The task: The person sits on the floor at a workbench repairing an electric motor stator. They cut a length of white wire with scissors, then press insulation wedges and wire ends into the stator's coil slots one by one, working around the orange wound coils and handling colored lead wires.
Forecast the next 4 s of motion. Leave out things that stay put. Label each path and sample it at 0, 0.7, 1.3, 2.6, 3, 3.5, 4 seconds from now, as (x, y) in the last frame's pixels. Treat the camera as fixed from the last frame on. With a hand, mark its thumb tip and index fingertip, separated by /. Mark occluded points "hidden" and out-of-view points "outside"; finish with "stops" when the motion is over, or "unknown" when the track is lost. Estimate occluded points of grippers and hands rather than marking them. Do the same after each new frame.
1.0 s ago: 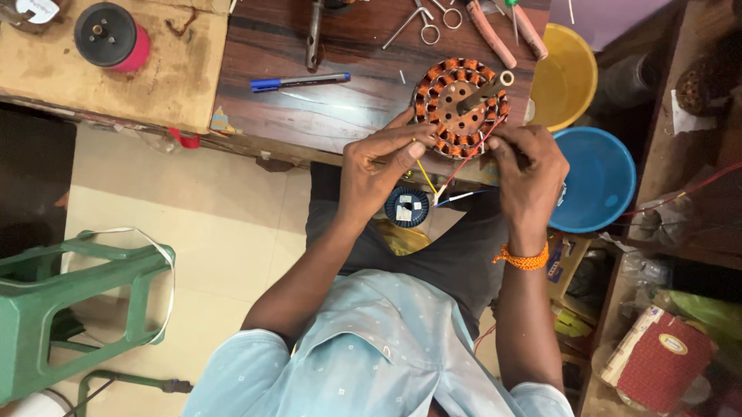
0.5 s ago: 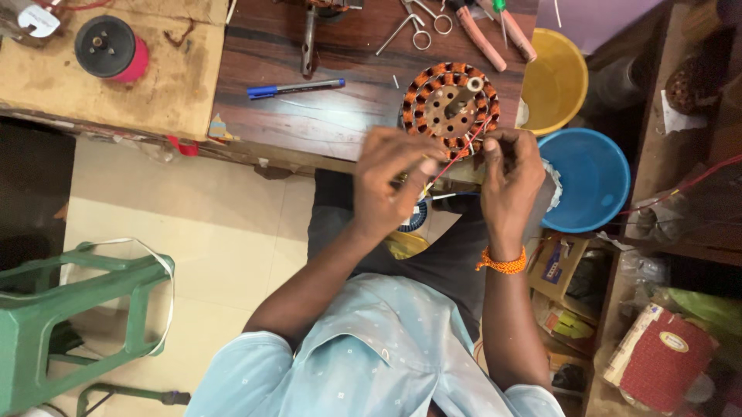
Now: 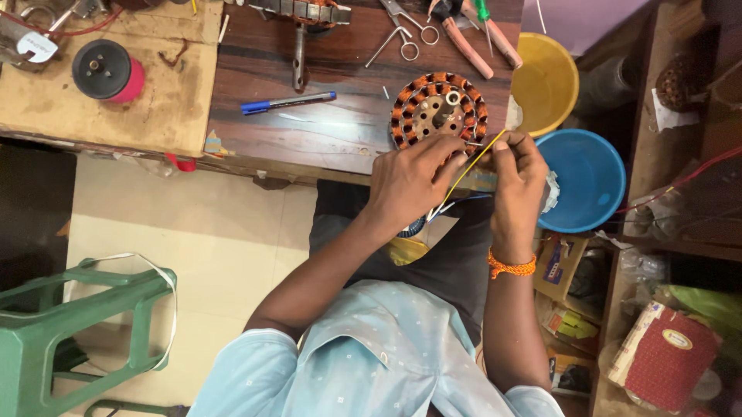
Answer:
yellow lead wire: (470, 167) (477, 170) (480, 187) (492, 147) hidden hidden hidden
left hand: (462, 160)/(460, 144) (470, 151)/(475, 138) (462, 155)/(470, 135) (468, 155)/(487, 130) (482, 153)/(484, 144) stops
right hand: (501, 142)/(493, 143) (512, 146)/(507, 146) (499, 178)/(493, 160) (503, 156)/(513, 152) (509, 152)/(517, 145) (505, 154)/(517, 150) (516, 152)/(520, 149)

